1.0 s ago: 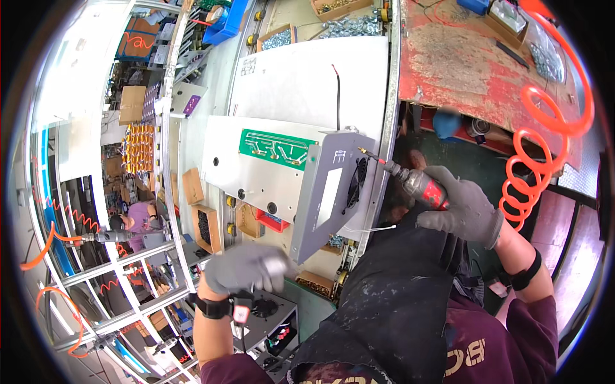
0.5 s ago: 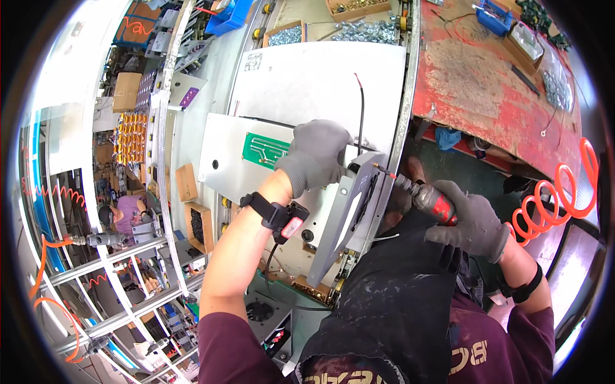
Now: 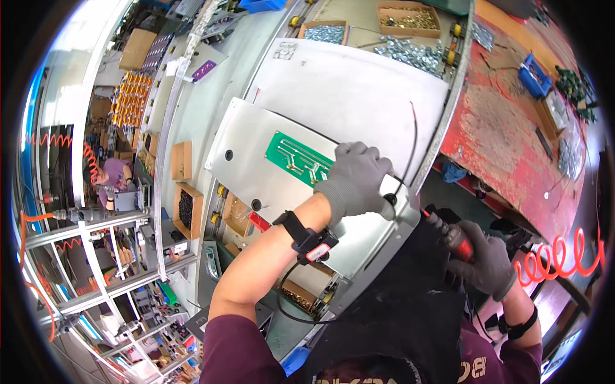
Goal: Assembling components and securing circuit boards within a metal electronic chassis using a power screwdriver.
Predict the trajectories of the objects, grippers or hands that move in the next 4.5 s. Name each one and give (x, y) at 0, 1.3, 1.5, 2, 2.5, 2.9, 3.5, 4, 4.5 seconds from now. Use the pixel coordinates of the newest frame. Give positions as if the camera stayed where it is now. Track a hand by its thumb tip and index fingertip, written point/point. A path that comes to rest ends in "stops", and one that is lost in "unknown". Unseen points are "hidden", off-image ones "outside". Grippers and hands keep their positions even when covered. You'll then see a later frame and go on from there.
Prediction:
red pneumatic screwdriver: (455, 240) (471, 222) (473, 226) (446, 194) (456, 238) (465, 267) (492, 248) (494, 247) (470, 222)
left hand: (386, 212)/(384, 172) (391, 196)/(382, 167) (389, 196)/(381, 164) (274, 225)/(266, 213) (408, 265)/(410, 249) (424, 227)/(435, 222) (446, 215)/(451, 212) (448, 216)/(457, 209) (366, 216)/(354, 163)
right hand: (449, 266)/(463, 224) (461, 259)/(470, 203) (466, 260)/(476, 207) (440, 217)/(454, 191) (449, 263)/(463, 225) (460, 297)/(472, 251) (489, 278)/(494, 234) (496, 276)/(488, 240) (473, 253)/(464, 217)

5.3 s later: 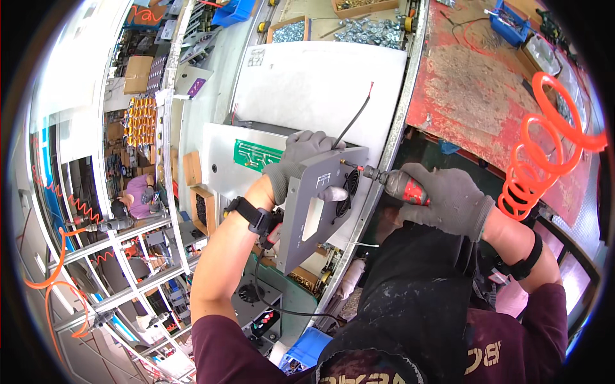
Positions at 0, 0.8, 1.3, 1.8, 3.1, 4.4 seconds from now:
red pneumatic screwdriver: (405, 187) (474, 151) (510, 111) (484, 80) (157, 256) (165, 249)
black cable with red tip: (356, 117) (360, 113) (268, 173) (266, 165) stops
left hand: (344, 198)/(343, 150) (336, 160)/(343, 148) (249, 184)/(251, 177) (287, 244)/(286, 242) (229, 222)/(250, 214) (230, 208)/(256, 217)
right hand: (407, 214)/(412, 174) (477, 172)/(481, 146) (511, 118)/(509, 96) (488, 88)/(491, 92) (152, 264)/(144, 239) (165, 259)/(158, 234)

